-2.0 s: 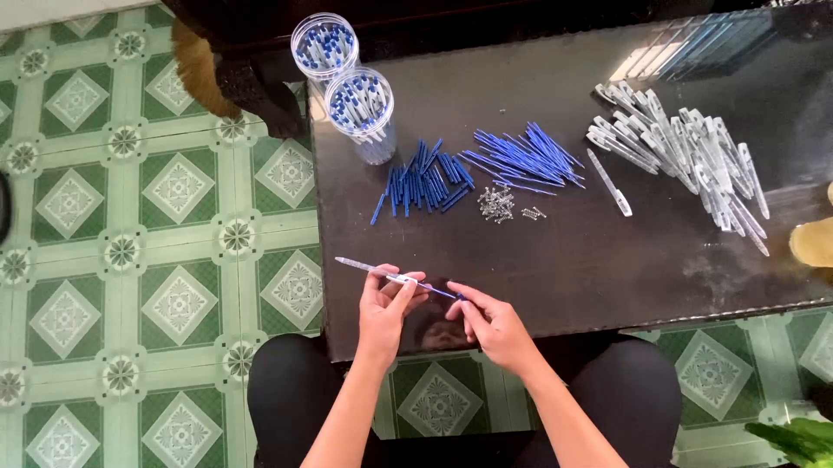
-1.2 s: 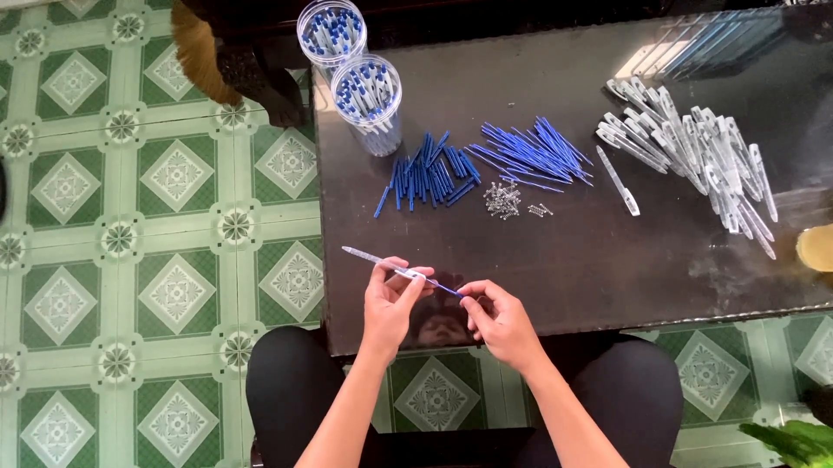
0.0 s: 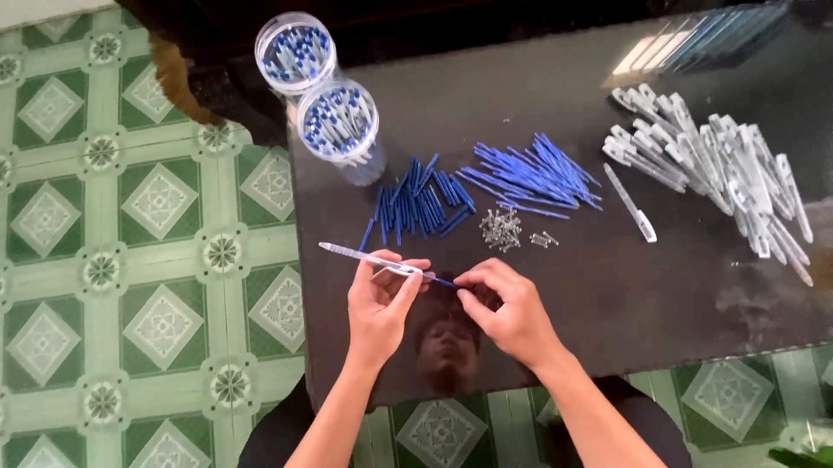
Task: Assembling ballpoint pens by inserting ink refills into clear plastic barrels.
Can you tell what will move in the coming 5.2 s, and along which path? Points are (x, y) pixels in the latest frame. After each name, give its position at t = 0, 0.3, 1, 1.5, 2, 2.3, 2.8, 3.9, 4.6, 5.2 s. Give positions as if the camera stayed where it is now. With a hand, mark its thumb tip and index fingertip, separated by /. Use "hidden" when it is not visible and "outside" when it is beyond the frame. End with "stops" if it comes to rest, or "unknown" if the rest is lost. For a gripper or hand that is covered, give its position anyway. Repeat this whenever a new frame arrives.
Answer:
clear plastic pen barrel: (376, 260) (371, 248) (409, 250) (396, 249) (407, 257) (406, 253) (294, 161) hidden hidden hidden
thin blue ink refill: (396, 266) (385, 253) hidden hidden hidden hidden hidden hidden hidden hidden
clear plastic pen barrel: (630, 203) (630, 203) (630, 203) (630, 203) (630, 203) (630, 203) (630, 203) (630, 203) (374, 290) (386, 285)
left hand: (418, 277)/(400, 259) (417, 268)/(402, 249) (431, 270)/(428, 248) (419, 267)/(419, 255) (435, 274)/(434, 263) (433, 276)/(425, 256) (305, 217)/(285, 196) (456, 309)/(458, 302) (378, 280)/(405, 285) (409, 289)/(418, 293)
right hand: (461, 293)/(456, 283) (452, 281)/(445, 273) (452, 287)/(448, 272) (454, 292)/(453, 283) (447, 294)/(441, 291) (451, 291)/(436, 290) (449, 291)/(440, 285) (655, 214)/(670, 206) (485, 264)/(480, 263) (573, 217)/(573, 216)

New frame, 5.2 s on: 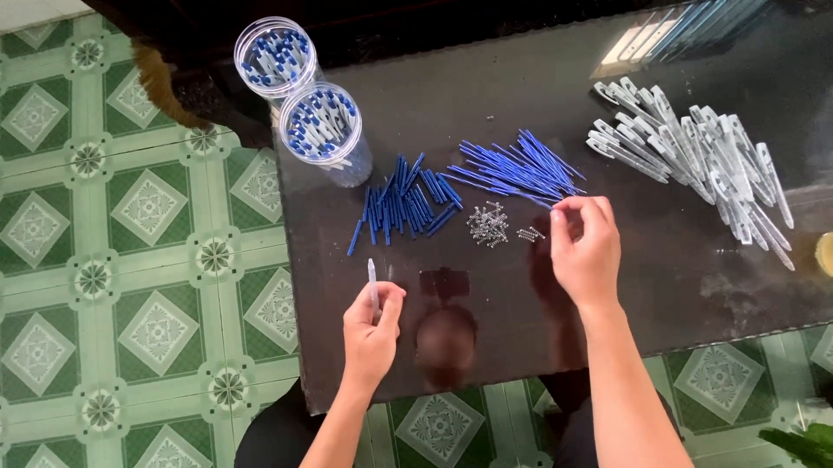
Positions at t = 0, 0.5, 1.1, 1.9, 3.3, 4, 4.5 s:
clear plastic pen barrel: (374, 289) (372, 292) (356, 288) (370, 293) (337, 281) (381, 300) (338, 288)
thin blue ink refill: (531, 199) (426, 289) (411, 280) (429, 287) (430, 325) (422, 311) (384, 294)
small metal spring: hidden hidden (541, 227) (457, 282) (417, 296) (407, 288) (360, 272)
left hand: (396, 293)/(405, 297) (404, 300)/(407, 295) (392, 297)/(396, 287) (394, 302)/(401, 295) (333, 273)/(340, 276) (411, 302)/(412, 297) (369, 283)/(374, 278)
right hand: (557, 215)/(557, 215) (489, 262)/(481, 256) (550, 239)/(549, 236) (472, 286)/(465, 278) (430, 319)/(418, 326) (424, 312)/(423, 303) (457, 195)/(464, 197)

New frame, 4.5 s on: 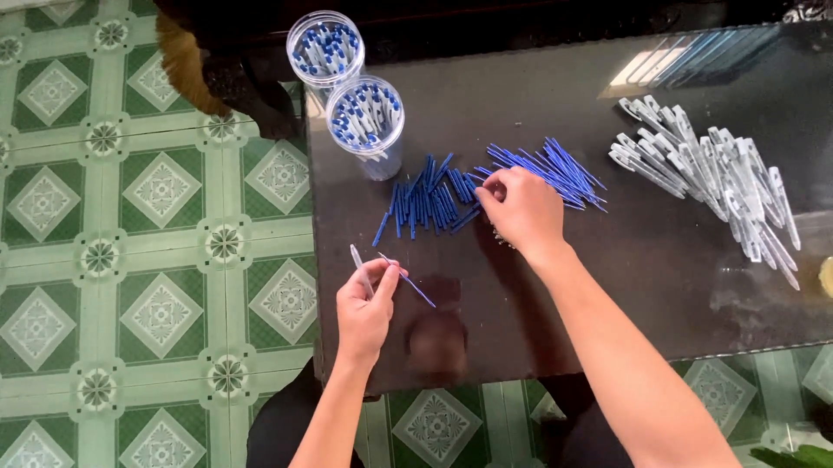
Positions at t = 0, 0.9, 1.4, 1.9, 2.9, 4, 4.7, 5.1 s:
clear plastic pen barrel: (363, 273) (354, 271) (356, 273) (356, 273) (352, 275) (351, 274) (378, 288) (349, 262)
thin blue ink refill: (409, 281) (404, 276) (415, 278) (414, 276) (410, 274) (412, 276) (426, 289) (424, 294)
small metal spring: (385, 259) (376, 257) hidden hidden hidden hidden (406, 274) (409, 282)
dark blue plastic pen tube: (472, 186) (474, 290) (468, 291) (469, 289) (468, 288) (463, 290) (448, 306) (448, 309)
left hand: (393, 269)/(398, 265) (385, 265)/(391, 261) (389, 267)/(392, 263) (388, 267)/(392, 263) (386, 268)/(389, 264) (384, 268)/(389, 264) (418, 285)/(420, 280) (349, 258)/(362, 234)
right hand: (482, 192)/(487, 195) (468, 300)/(464, 287) (463, 296)/(465, 289) (463, 296)/(466, 289) (465, 292)/(464, 287) (462, 295)/(457, 283) (447, 315)/(439, 301) (445, 317)/(437, 306)

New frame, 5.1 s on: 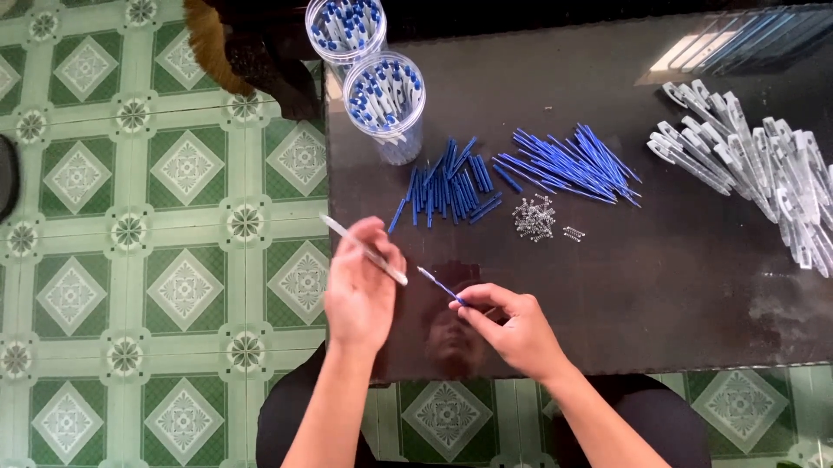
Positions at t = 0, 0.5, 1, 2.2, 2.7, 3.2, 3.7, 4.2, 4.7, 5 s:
clear plastic pen barrel: (364, 250) (362, 241) (413, 254) (430, 263) (392, 185) hidden hidden hidden hidden hidden
clear plastic pen barrel: hidden hidden hidden (692, 169) (692, 169) (692, 169) (691, 168) (670, 179) (482, 285) (427, 286)
left hand: (365, 246)/(380, 222) (358, 239)/(362, 210) (414, 257)/(417, 231) (428, 264)/(432, 249) (394, 236)/(396, 192) (399, 83)/(364, 46) (458, 297)/(459, 304) (447, 289)/(458, 286) (447, 302)/(459, 294) (432, 304)/(433, 294)
right hand: (461, 310)/(454, 299) (459, 313)/(452, 302) (462, 311)/(457, 296) (476, 303)/(470, 287) (477, 290)/(470, 283) (479, 290)/(472, 288) (711, 187)/(715, 173) (679, 206)/(676, 209) (567, 224)/(569, 228) (585, 206)/(586, 204)

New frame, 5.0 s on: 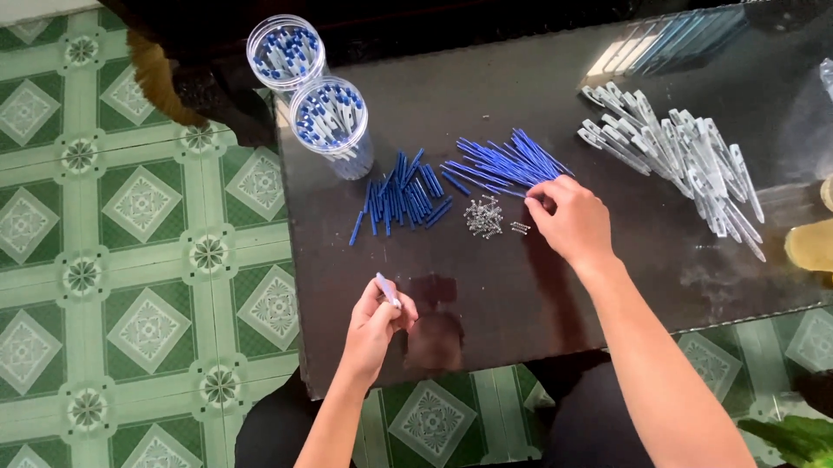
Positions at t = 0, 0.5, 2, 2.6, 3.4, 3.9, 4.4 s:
clear plastic pen barrel: (389, 291) (386, 304) (365, 301) (365, 302) (369, 303) (372, 304) (345, 271)
thin blue ink refill: (501, 190) (437, 313) (427, 294) (427, 295) (432, 299) (433, 303) (436, 340)
small metal spring: hidden hidden (536, 224) (546, 222) (449, 286) (438, 297) (427, 309)
left hand: (398, 309)/(397, 299) (405, 325)/(397, 318) (415, 309)/(380, 328) (414, 309)/(382, 328) (419, 315)/(383, 329) (425, 315)/(388, 329) (362, 287)/(374, 281)
right hand: (529, 202)/(530, 200) (446, 316)/(446, 323) (544, 235)/(543, 234) (555, 234)/(540, 214) (455, 286)/(448, 278) (442, 303)/(435, 302) (429, 329)/(428, 334)

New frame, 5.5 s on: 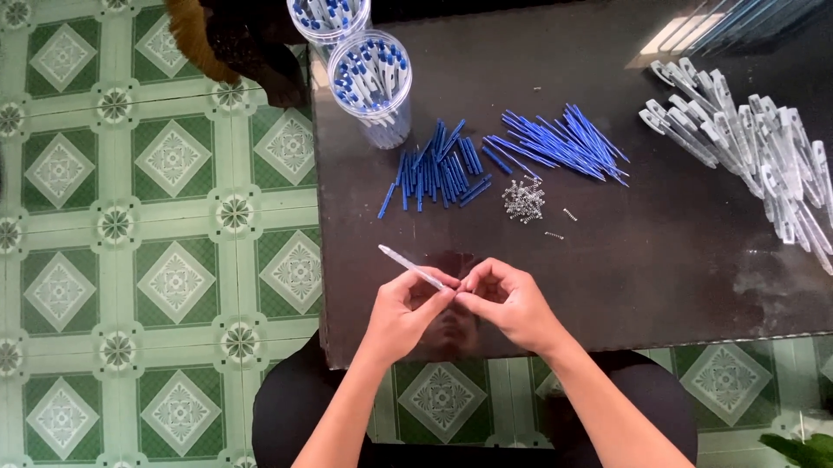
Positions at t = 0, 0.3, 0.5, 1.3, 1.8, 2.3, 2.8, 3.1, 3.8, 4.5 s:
clear plastic pen barrel: (415, 269) (405, 264) (376, 255) (355, 250) (349, 251) (363, 253) (372, 254) (399, 258) (407, 258) (409, 256)
thin blue ink refill: (458, 290) (457, 292) (440, 277) (424, 265) (418, 263) (425, 267) (397, 262) hidden hidden hidden
dark blue plastic pen tube: hidden hidden hidden (475, 271) (472, 270) (460, 272) (444, 275) (431, 278) hidden hidden
left hand: (452, 291)/(453, 281) (445, 282)/(444, 274) (415, 263)/(412, 257) (390, 254)/(387, 248) (382, 253)/(378, 246) (398, 257)/(394, 251) (413, 264)/(408, 257) (446, 281)/(436, 274) stops
right hand: (460, 299)/(466, 290) (466, 290)/(468, 286) (482, 264)/(477, 257) (481, 272)/(481, 255) (482, 274)/(480, 267) (470, 282)/(469, 275) (463, 285)/(459, 278) (453, 294)/(448, 291) (450, 307)/(447, 298) (452, 300)/(444, 293)

